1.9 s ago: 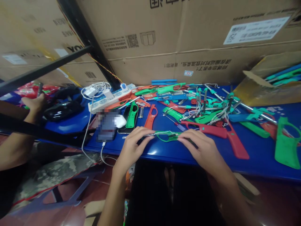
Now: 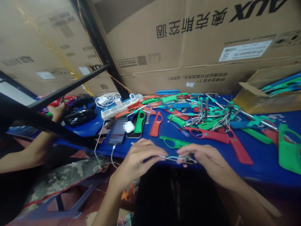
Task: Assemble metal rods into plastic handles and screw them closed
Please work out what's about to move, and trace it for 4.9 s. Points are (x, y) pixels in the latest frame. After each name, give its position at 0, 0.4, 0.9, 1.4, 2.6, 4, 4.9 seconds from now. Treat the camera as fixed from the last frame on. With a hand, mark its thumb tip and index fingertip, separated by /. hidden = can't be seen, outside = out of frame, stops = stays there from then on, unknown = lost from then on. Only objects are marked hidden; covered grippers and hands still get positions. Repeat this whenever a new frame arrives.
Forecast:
metal rod with white wires: (168, 158) (167, 159) (167, 163) (167, 170) (166, 163) (164, 137) (168, 135)
left hand: (163, 159)/(168, 157) (165, 162)/(170, 159) (166, 166)/(172, 164) (162, 171)/(168, 173) (163, 162)/(171, 165) (162, 140)/(165, 137) (168, 140)/(170, 135)
right hand: (186, 154)/(177, 156) (180, 161)/(177, 161) (178, 159)/(177, 161) (172, 169)/(169, 171) (173, 164)/(170, 169) (181, 145)/(182, 135) (188, 140)/(184, 138)

